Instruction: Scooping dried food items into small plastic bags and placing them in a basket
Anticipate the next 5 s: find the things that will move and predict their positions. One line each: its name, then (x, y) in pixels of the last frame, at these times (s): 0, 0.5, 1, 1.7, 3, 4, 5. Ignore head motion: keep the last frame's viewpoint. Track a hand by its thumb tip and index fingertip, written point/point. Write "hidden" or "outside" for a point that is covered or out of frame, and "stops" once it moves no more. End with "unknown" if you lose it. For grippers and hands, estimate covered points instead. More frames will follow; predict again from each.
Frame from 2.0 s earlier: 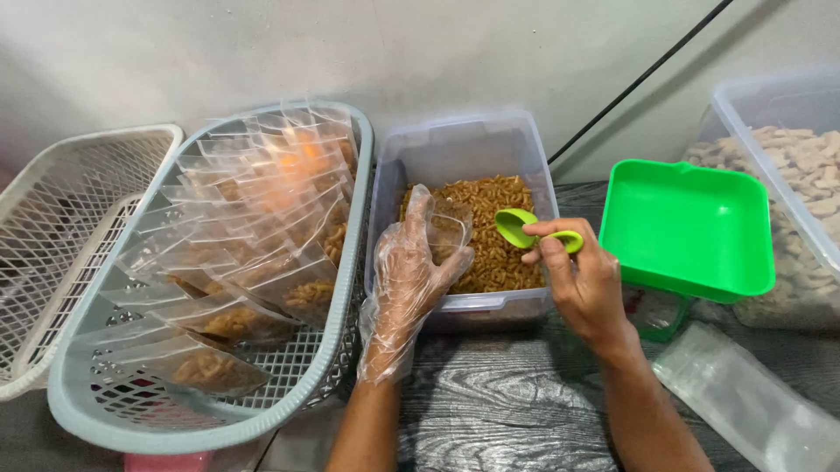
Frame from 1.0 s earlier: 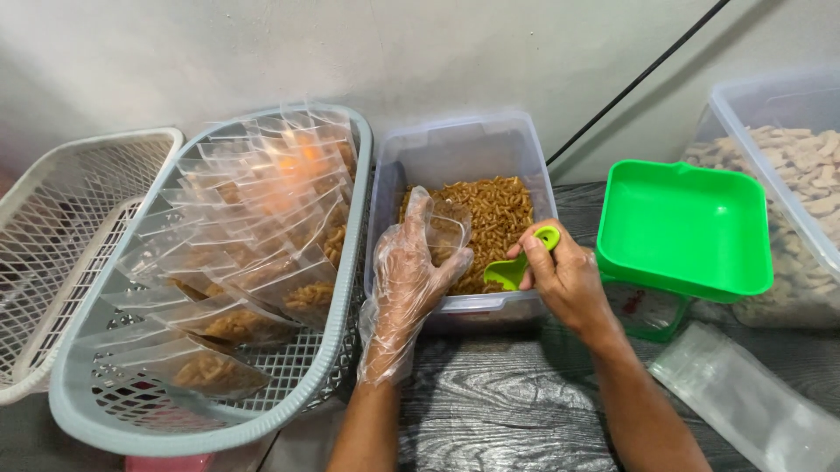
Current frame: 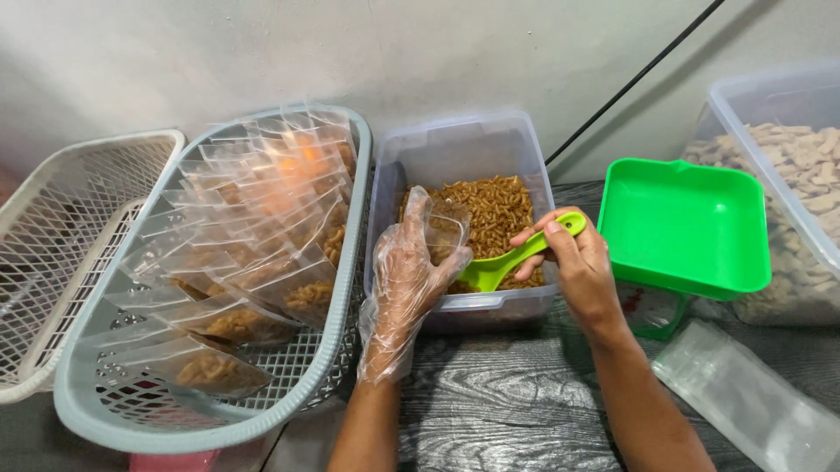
lime green plastic spoon: (518, 254) (538, 247) (570, 228) (534, 229) (538, 232) (510, 256) (495, 241)
right hand: (553, 222)/(538, 226) (590, 215)/(575, 217) (651, 217)/(641, 213) (587, 267)/(590, 251) (574, 248)/(569, 240) (509, 245)/(504, 247) (497, 254)/(488, 249)

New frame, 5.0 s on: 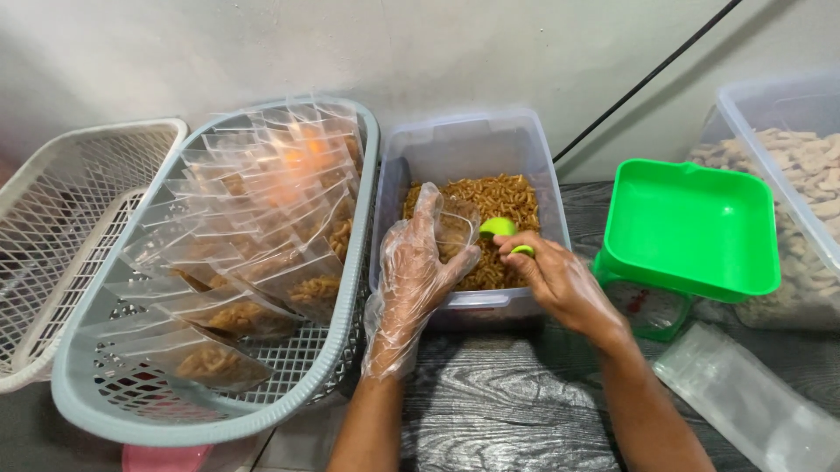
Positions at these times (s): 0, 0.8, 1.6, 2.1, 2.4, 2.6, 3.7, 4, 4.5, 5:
lime green plastic spoon: (505, 236) (536, 253) (579, 236) (592, 221) (581, 224) (575, 225) (579, 222) (578, 224) (581, 225) (558, 231)
right hand: (507, 249)/(497, 244) (582, 213)/(559, 225) (676, 209)/(647, 211) (712, 222)/(675, 209) (678, 247)/(655, 227) (664, 256)/(646, 233) (675, 243)/(651, 225) (666, 247)/(645, 230) (671, 249)/(653, 231) (625, 275)/(617, 249)

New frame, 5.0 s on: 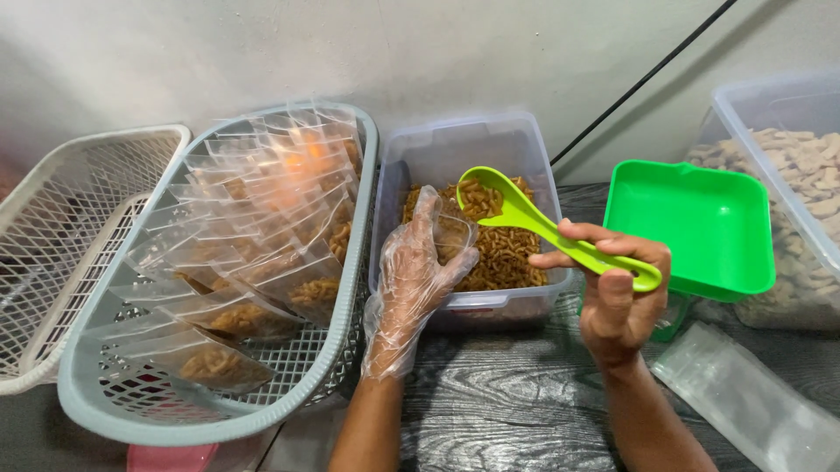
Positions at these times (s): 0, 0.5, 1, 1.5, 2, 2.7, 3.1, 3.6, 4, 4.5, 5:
lime green plastic spoon: (551, 232) (547, 229) (524, 257) (533, 253) (574, 237) (531, 240) (546, 232) (522, 263) (526, 259) (569, 247) (567, 230)
right hand: (617, 274)/(610, 249) (605, 287)/(589, 266) (516, 243)/(513, 243) (576, 211)/(558, 222) (655, 216)/(641, 218) (584, 288)/(585, 267) (591, 293)/(584, 279) (521, 246)/(515, 245) (559, 223)/(545, 227) (635, 220)/(625, 222) (634, 259)/(637, 243)

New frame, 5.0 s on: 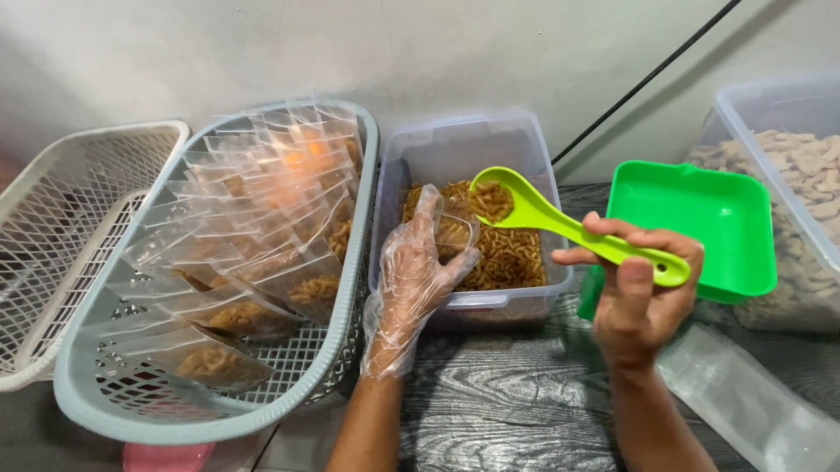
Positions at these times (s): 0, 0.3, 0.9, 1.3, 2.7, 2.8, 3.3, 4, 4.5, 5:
lime green plastic spoon: (570, 228) (519, 241) (550, 239) (511, 262) (513, 272) stops
small clear plastic snack bag: (454, 232) (453, 235) (455, 232) (454, 234) (445, 231) (442, 224) (454, 202) (481, 288) (472, 287) (471, 291)
left hand: (472, 248)/(431, 191) (477, 252)/(435, 190) (472, 251)/(434, 193) (474, 254)/(432, 190) (472, 258)/(415, 181) (472, 254)/(401, 171) (494, 235)/(457, 168) (492, 265)/(489, 248) (494, 290)/(476, 240) (486, 306)/(466, 243)
right hand: (638, 258)/(641, 241) (563, 288)/(564, 274) (603, 271)/(602, 261) (511, 266)/(506, 254) (463, 235)/(468, 228) (468, 220)/(473, 208) (469, 220)/(484, 194) (472, 223)/(482, 213) (483, 225)/(485, 211) (493, 253)/(496, 244)

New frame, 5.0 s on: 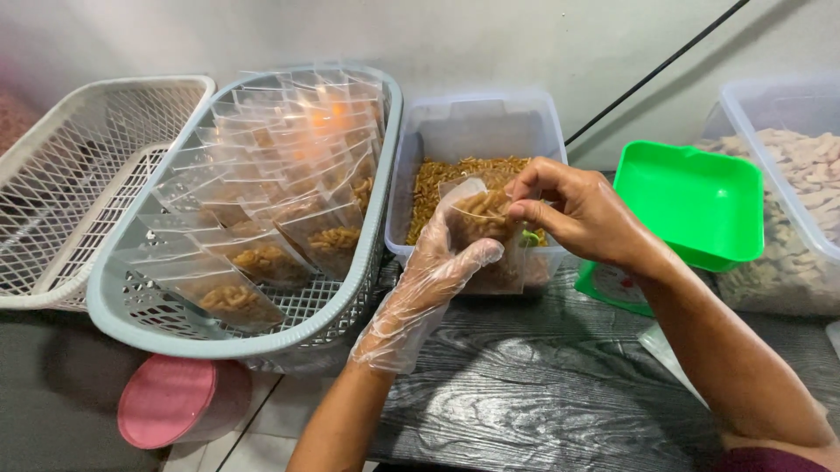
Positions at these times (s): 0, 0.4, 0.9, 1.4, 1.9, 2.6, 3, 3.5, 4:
small clear plastic snack bag: (487, 233) (499, 262) (507, 265) (505, 256) (506, 223) (511, 257) (536, 247) (522, 261) (510, 282)
left hand: (501, 244)/(485, 191) (507, 219)/(511, 226) (515, 217)/(515, 219) (522, 214)/(515, 227) (485, 203)/(498, 184) (484, 220)/(503, 189) (511, 284)/(521, 242) (477, 317)/(483, 285) (457, 317)/(443, 316)
right hand: (510, 200)/(513, 193) (504, 199)/(504, 179) (505, 197)/(502, 180) (517, 187)/(515, 160) (542, 200)/(545, 138) (548, 221)/(542, 225) (586, 201)/(575, 206) (580, 257)/(584, 195) (567, 281)/(558, 287)

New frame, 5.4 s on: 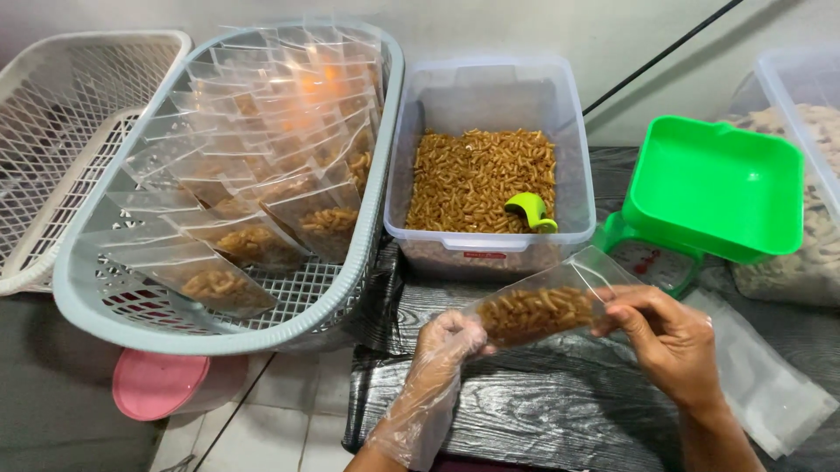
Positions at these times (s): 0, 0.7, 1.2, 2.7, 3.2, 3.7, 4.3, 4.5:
small clear plastic snack bag: (545, 305) (548, 328) (558, 329) (757, 143) (736, 152) (738, 153) (752, 148) (795, 140)
left hand: (481, 332)/(467, 338) (501, 333)/(499, 333) (495, 334)/(498, 318) (706, 150)/(698, 153) (669, 148)/(680, 133) (686, 146)/(705, 107) (709, 138)/(717, 136) (745, 128)/(753, 135)
right hand: (614, 307)/(608, 320) (614, 330)/(607, 335) (601, 346)/(594, 335) (812, 144)/(810, 142) (807, 163)/(808, 147) (815, 164)/(826, 132) (818, 138)/(812, 136) outside

